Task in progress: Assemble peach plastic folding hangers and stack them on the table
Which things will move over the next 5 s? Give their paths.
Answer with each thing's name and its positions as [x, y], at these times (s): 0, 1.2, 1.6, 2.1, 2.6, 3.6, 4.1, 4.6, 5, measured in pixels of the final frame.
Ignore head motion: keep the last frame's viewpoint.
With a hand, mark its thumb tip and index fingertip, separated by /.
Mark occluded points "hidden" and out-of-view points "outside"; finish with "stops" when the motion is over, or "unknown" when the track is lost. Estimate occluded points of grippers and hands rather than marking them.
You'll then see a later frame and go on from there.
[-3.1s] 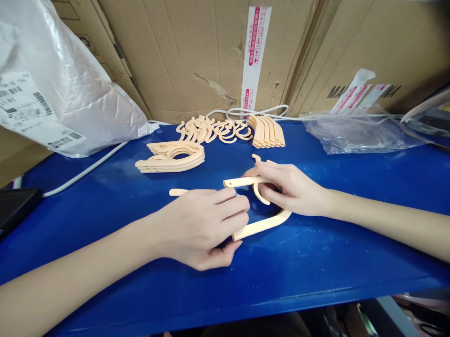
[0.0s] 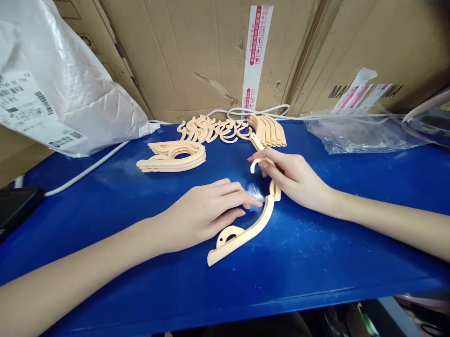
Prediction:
peach plastic folding hanger: [269, 206] [266, 208] [266, 208] [267, 214] [266, 213] [246, 218] [249, 215] [229, 220] [225, 222]
peach plastic hanger end piece: [258, 157] [258, 157] [258, 157] [258, 157] [258, 157] [258, 157] [258, 159] [276, 175] [282, 182]
left hand: [243, 211]/[258, 210] [243, 205]/[245, 205] [237, 206]/[250, 202] [237, 209]/[251, 205] [235, 203]/[250, 201] [238, 195]/[241, 188] [245, 202]/[249, 188] [228, 189]/[221, 192] [224, 186]/[231, 191]
right hand: [261, 164]/[251, 163] [258, 176]/[247, 177] [256, 178]/[246, 177] [259, 185]/[242, 184] [253, 183]/[248, 181] [261, 225]/[261, 214] [264, 170]/[260, 163] [286, 171]/[276, 169] [285, 173]/[276, 181]

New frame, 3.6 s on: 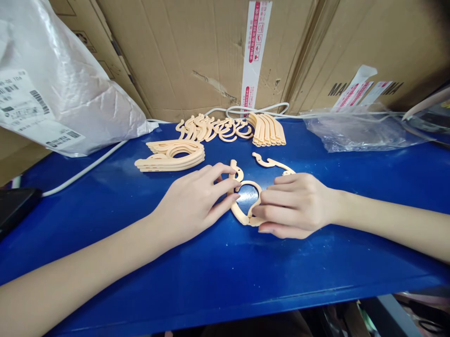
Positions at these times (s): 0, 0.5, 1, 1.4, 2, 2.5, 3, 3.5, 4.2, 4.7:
peach plastic folding hanger: [245, 217] [248, 215] [228, 220] [224, 222] [220, 223] [231, 224] [227, 224] [228, 215] [241, 212] [234, 209]
peach plastic hanger end piece: [273, 164] [257, 158] [276, 174] [281, 181] [280, 193] [281, 191] [282, 186] [274, 192] [269, 189] [277, 189]
left hand: [236, 195]/[240, 187] [244, 202]/[247, 187] [227, 188]/[220, 191] [223, 185]/[230, 191] [216, 183]/[231, 188] [246, 213]/[245, 199] [246, 231]/[243, 216] [231, 224]/[230, 218] [245, 220]/[259, 211] [240, 215]/[242, 213]
right hand: [260, 224]/[260, 213] [263, 169]/[259, 162] [285, 170]/[275, 168] [284, 172]/[275, 180] [285, 197]/[287, 211] [279, 201]/[269, 203] [279, 189]/[276, 188] [279, 196]/[270, 193] [264, 195]/[254, 188] [263, 196]/[263, 194]

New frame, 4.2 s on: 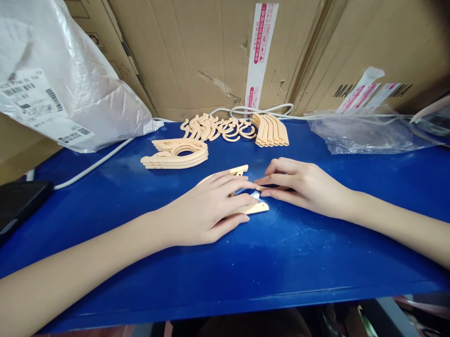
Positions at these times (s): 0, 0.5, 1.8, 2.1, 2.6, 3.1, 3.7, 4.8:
peach plastic folding hanger: [243, 210] [236, 206] [234, 206] [233, 206] [233, 207] [234, 206] [238, 204] [241, 199]
peach plastic hanger end piece: [271, 188] [278, 188] [288, 178] [280, 185] [279, 187] [280, 175] [273, 180] [265, 186]
left hand: [246, 217]/[260, 209] [241, 212]/[244, 211] [240, 211]/[235, 211] [241, 212]/[234, 211] [241, 211]/[234, 212] [242, 212]/[235, 213] [244, 210]/[232, 215] [244, 207]/[230, 212]
right hand: [266, 193]/[256, 187] [264, 194]/[264, 193] [293, 182]/[286, 182] [288, 184]/[278, 186] [280, 191]/[272, 192] [276, 183]/[273, 175] [274, 187]/[270, 187] [270, 193]/[253, 179]

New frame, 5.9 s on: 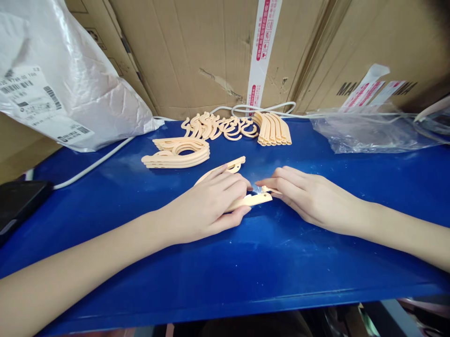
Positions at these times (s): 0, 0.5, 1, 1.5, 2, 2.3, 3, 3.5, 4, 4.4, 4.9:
peach plastic folding hanger: [245, 200] [247, 201] [248, 200] [250, 201] [251, 201] [251, 201] [251, 200] [250, 200] [251, 199] [253, 204] [254, 204]
peach plastic hanger end piece: [269, 190] [275, 190] [273, 192] [270, 194] hidden hidden hidden hidden [278, 197] [282, 196] [282, 195]
left hand: [248, 209]/[236, 213] [248, 210]/[237, 213] [250, 208]/[242, 212] [250, 209]/[245, 213] [248, 207]/[246, 211] [249, 207]/[246, 212] [249, 207]/[247, 210] [249, 206]/[245, 211] [249, 206]/[245, 211] [250, 210]/[248, 213] [251, 210]/[249, 214]
right hand: [275, 195]/[261, 188] [281, 195]/[264, 192] [270, 203]/[267, 197] [270, 205]/[271, 201] [274, 198]/[274, 192] [275, 195]/[271, 188] [271, 202]/[268, 195] [271, 201]/[275, 198] [270, 202]/[279, 205] [274, 206]/[280, 210] [272, 206]/[281, 207]

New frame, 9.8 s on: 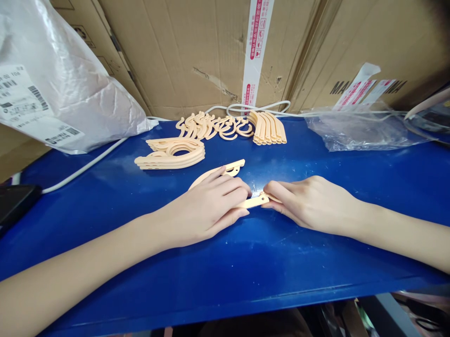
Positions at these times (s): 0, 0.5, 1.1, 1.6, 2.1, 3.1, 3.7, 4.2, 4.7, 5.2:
peach plastic folding hanger: [247, 203] [248, 203] [248, 203] [248, 203] [248, 203] [228, 228] [232, 218] [233, 216] [228, 219] [228, 216]
peach plastic hanger end piece: [273, 198] [271, 197] hidden hidden hidden [271, 213] [266, 195] [267, 196] [261, 211] hidden
left hand: [246, 211]/[247, 211] [246, 210]/[246, 211] [244, 210]/[244, 212] [245, 210]/[243, 213] [244, 210]/[243, 214] [229, 188]/[241, 196] [233, 189]/[242, 188] [236, 185]/[239, 173] [234, 185]/[239, 173] [234, 190]/[239, 179]
right hand: [265, 206]/[276, 201] [267, 205]/[277, 201] [267, 203]/[277, 201] [267, 204]/[277, 202] [267, 204]/[278, 202] [278, 239]/[266, 243] [283, 205]/[271, 215] [289, 200]/[283, 212] [273, 245]/[275, 225] [273, 226]/[250, 223]

